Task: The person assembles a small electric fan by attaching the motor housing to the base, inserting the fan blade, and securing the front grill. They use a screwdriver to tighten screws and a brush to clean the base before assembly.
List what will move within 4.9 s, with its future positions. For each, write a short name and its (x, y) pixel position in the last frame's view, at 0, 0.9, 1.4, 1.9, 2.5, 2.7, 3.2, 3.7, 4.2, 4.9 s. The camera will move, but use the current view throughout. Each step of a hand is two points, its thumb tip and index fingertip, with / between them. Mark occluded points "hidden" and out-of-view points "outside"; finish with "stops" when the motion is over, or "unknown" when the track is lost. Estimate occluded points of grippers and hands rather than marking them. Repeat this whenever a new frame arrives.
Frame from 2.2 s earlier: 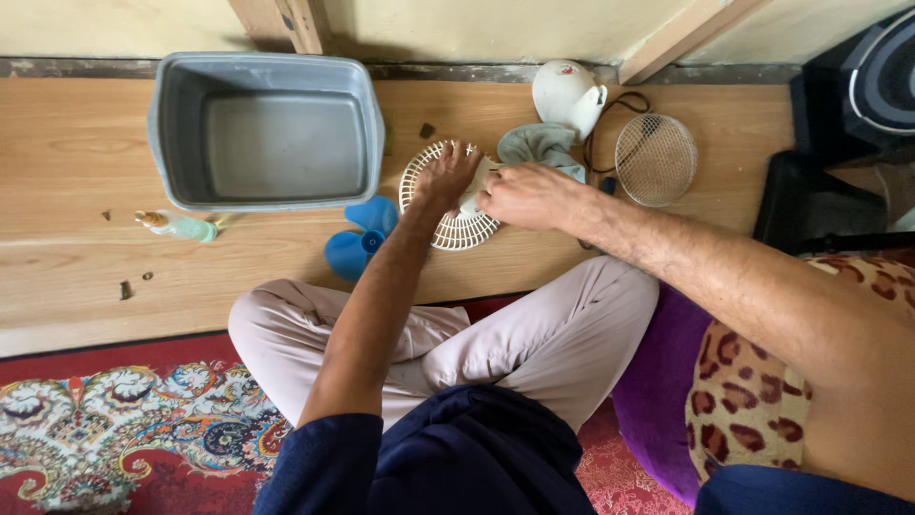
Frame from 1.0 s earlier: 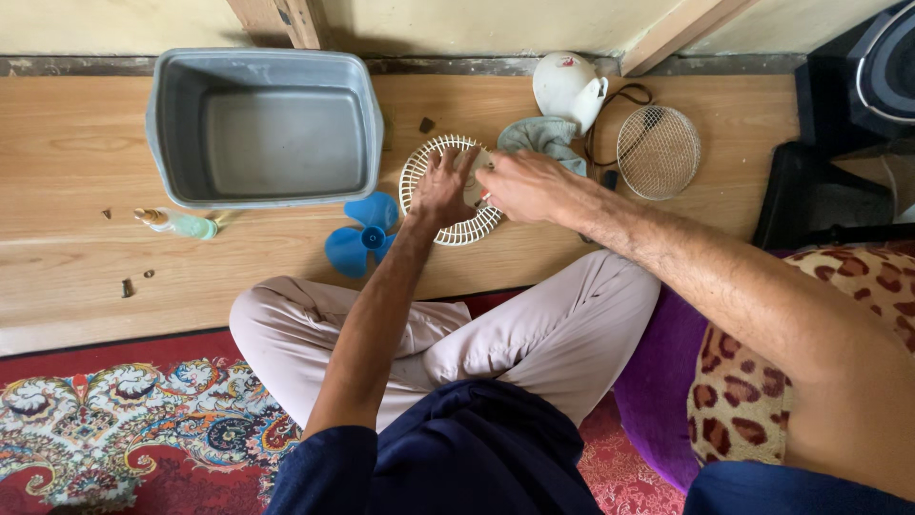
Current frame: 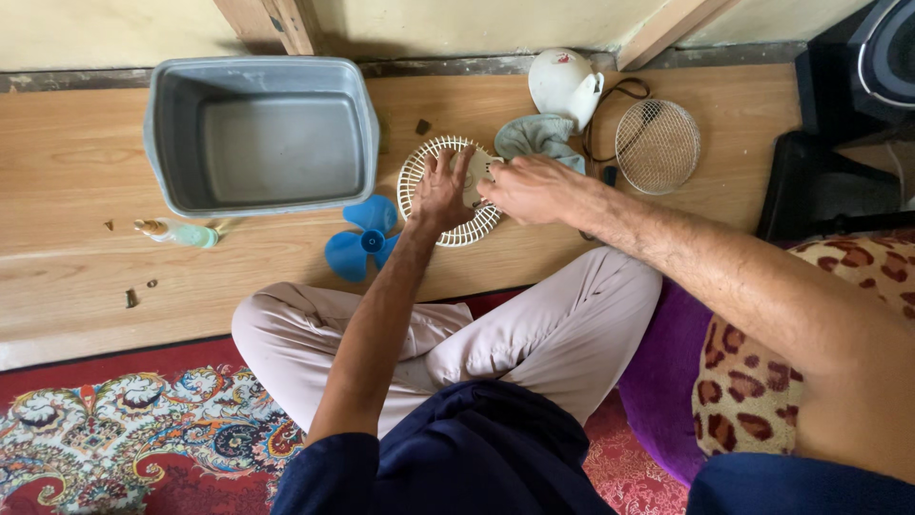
screwdriver with flag-pattern handle: (485, 195) (491, 188) (485, 196) (486, 199) (486, 202) (486, 199) (484, 198) (481, 197) (484, 192) (512, 167)
right hand: (510, 199)/(496, 181) (513, 197)/(505, 190) (488, 201)/(505, 183) (481, 190)/(490, 164) (493, 204)/(499, 183) (497, 206)/(501, 177) (489, 207)/(490, 164) (484, 206)/(480, 157) (482, 204)/(482, 152) (511, 171)/(520, 131)

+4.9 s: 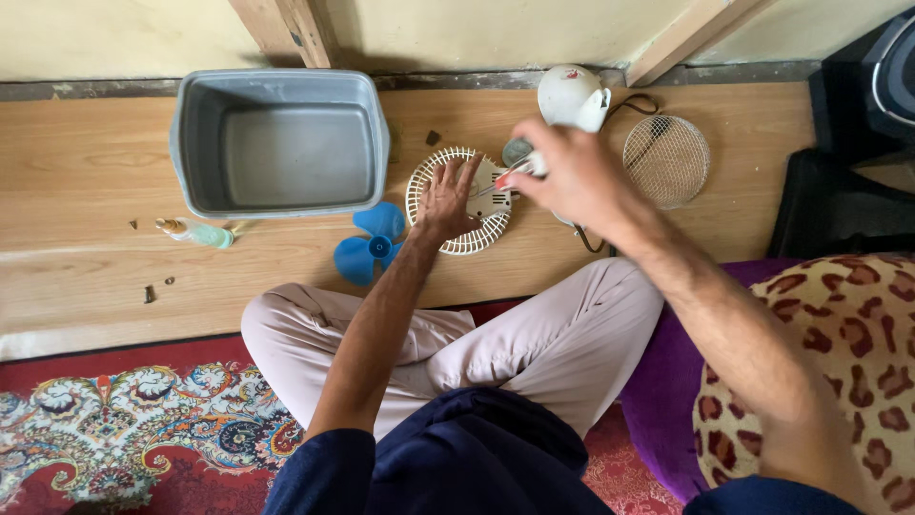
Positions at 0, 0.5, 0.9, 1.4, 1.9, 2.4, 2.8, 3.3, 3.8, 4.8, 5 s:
white fan motor housing with rear grill: (469, 197) (480, 192) (503, 176) (515, 173) (514, 174) (514, 175) (513, 175) (512, 174) (509, 177) (448, 183) (448, 183)
screwdriver with flag-pattern handle: (512, 175) (611, 141) (584, 161) (587, 158) (591, 152) (588, 153) (588, 155) (589, 153) (590, 155) (543, 156) (488, 170)
left hand: (478, 229)/(479, 153) (483, 225)/(480, 151) (493, 218)/(511, 154) (507, 219)/(518, 151) (510, 214)/(518, 152) (514, 223)/(519, 150) (517, 221)/(520, 146) (513, 219)/(521, 147) (504, 223)/(515, 152) (460, 221)/(459, 179) (380, 234)/(374, 217)
right hand: (511, 178)/(520, 140) (655, 97)/(619, 109) (604, 112)/(573, 129) (619, 106)/(590, 114) (638, 108)/(609, 111) (638, 108)/(609, 111) (638, 108)/(609, 110) (641, 107)/(611, 110) (644, 107)/(613, 109) (583, 104)/(558, 118) (518, 118)/(492, 135)

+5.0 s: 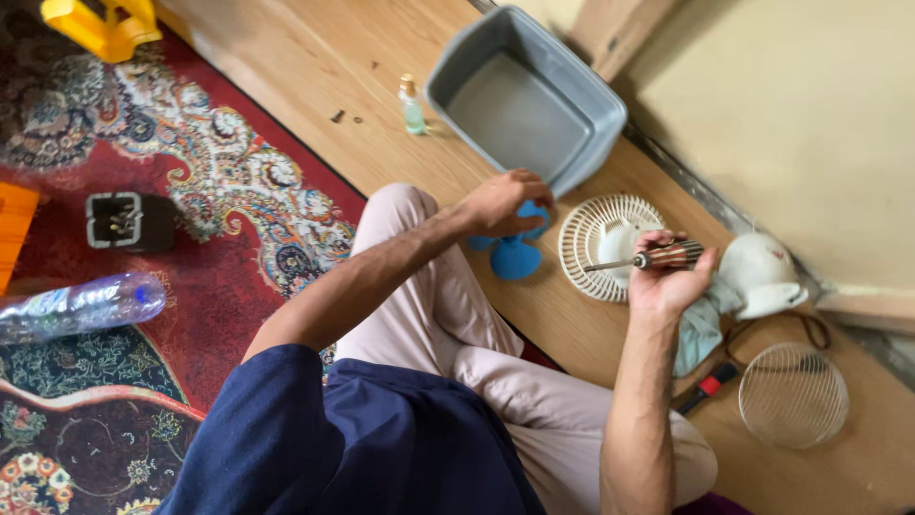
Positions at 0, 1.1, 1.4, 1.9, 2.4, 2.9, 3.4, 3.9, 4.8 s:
screwdriver with flag-pattern handle: (652, 259) (471, 115) (452, 90) (455, 82) (463, 102) (477, 123) (580, 224) (662, 297) (663, 292)
small dark screw: (375, 64) hidden hidden (397, 63) (391, 30) (431, 39) (533, 145) (635, 272) hidden
left hand: (538, 221)/(546, 207) (385, 84)/(377, 64) (385, 74)/(383, 63) (395, 69)/(391, 66) (389, 35)/(387, 28) (424, 41)/(421, 27) (519, 148)/(522, 134) (584, 266)/(623, 225) (604, 277)/(655, 224)
right hand: (717, 246)/(685, 238) (451, 66)/(458, 65) (425, 38)/(439, 28) (432, 24)/(445, 20) (436, 41)/(444, 52) (443, 50)/(445, 57) (541, 155)/(539, 157) (640, 275)/(637, 272) (646, 294)/(643, 289)

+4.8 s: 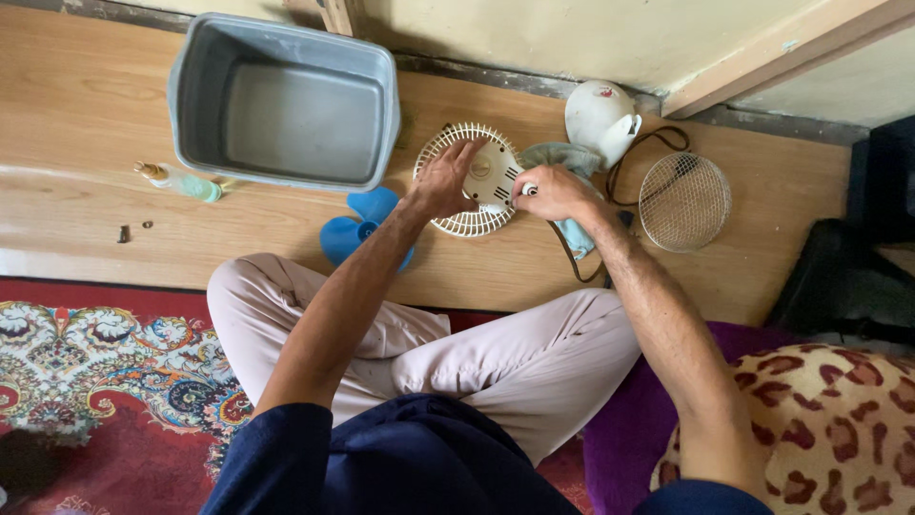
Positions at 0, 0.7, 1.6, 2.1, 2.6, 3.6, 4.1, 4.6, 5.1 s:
white fan motor housing with rear grill: (476, 177) (477, 180) (475, 174) (470, 176) (462, 177) (460, 173) stops
screwdriver with flag-pattern handle: (530, 192) (523, 193) (542, 171) (526, 186) (513, 197) (506, 192) (495, 198) (497, 195) (502, 194)
left hand: (476, 211)/(485, 137) (477, 214)/(484, 139) (503, 216)/(505, 199) (500, 215)/(503, 204) (482, 220)/(492, 196) (469, 242)/(490, 196) (465, 240)/(488, 198) (462, 248)/(485, 198) (460, 246)/(483, 196)
right hand: (518, 203)/(514, 200) (515, 204)/(515, 197) (558, 150)/(565, 123) (529, 179)/(532, 158) (507, 199)/(525, 168) (507, 194)/(520, 148) (507, 202)/(510, 184) (505, 198)/(493, 160) (494, 187)/(526, 178)

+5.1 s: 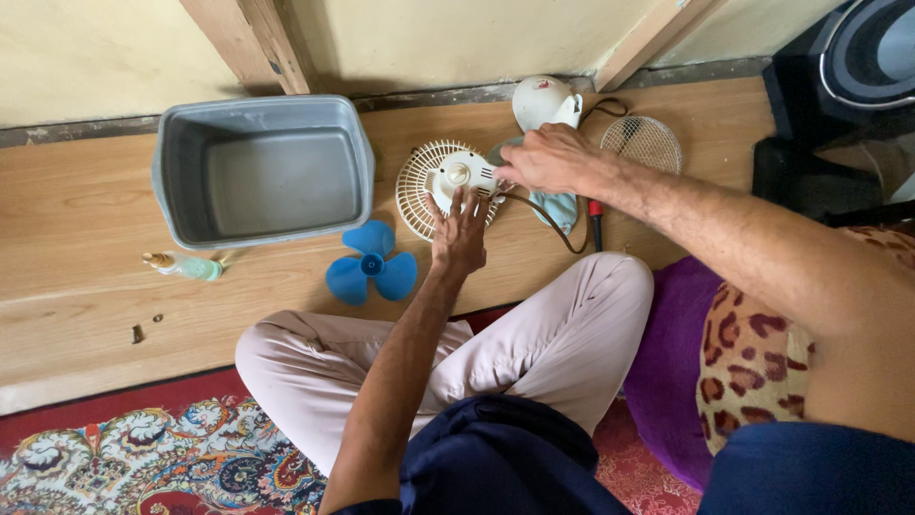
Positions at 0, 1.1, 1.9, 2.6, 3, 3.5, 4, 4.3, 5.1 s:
right hand: (497, 178)/(521, 163) (498, 178)/(497, 142) (498, 168)/(513, 141) (529, 164)/(508, 157) (503, 180)/(525, 161) (505, 184)/(493, 154) (504, 181)/(510, 155) (494, 173)/(517, 158) (527, 168)/(510, 155)

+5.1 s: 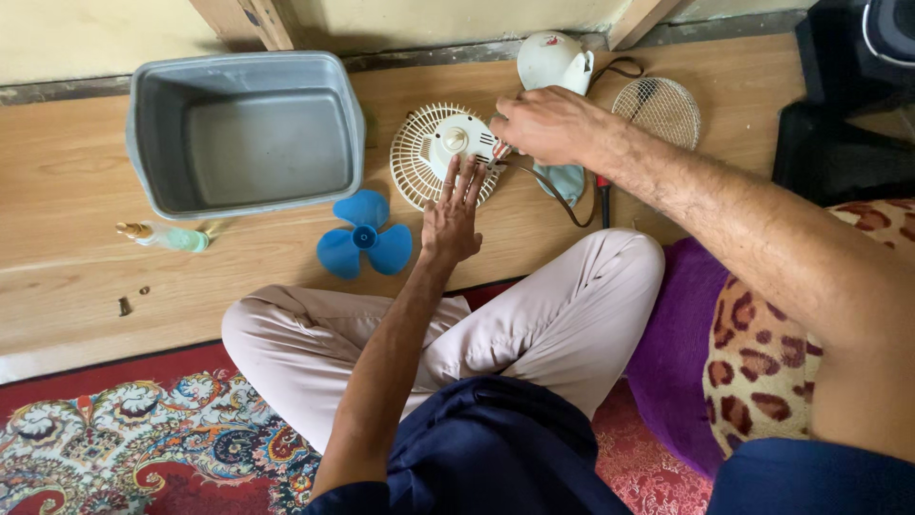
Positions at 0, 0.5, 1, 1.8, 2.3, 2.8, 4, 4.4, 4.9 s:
right hand: (530, 142)/(511, 126) (502, 155)/(530, 136) (490, 132)/(508, 112) (518, 147)/(509, 121) (496, 150)/(502, 107) (488, 142)/(502, 96) (481, 139)/(492, 90) (523, 142)/(504, 124) (516, 152)/(509, 128)

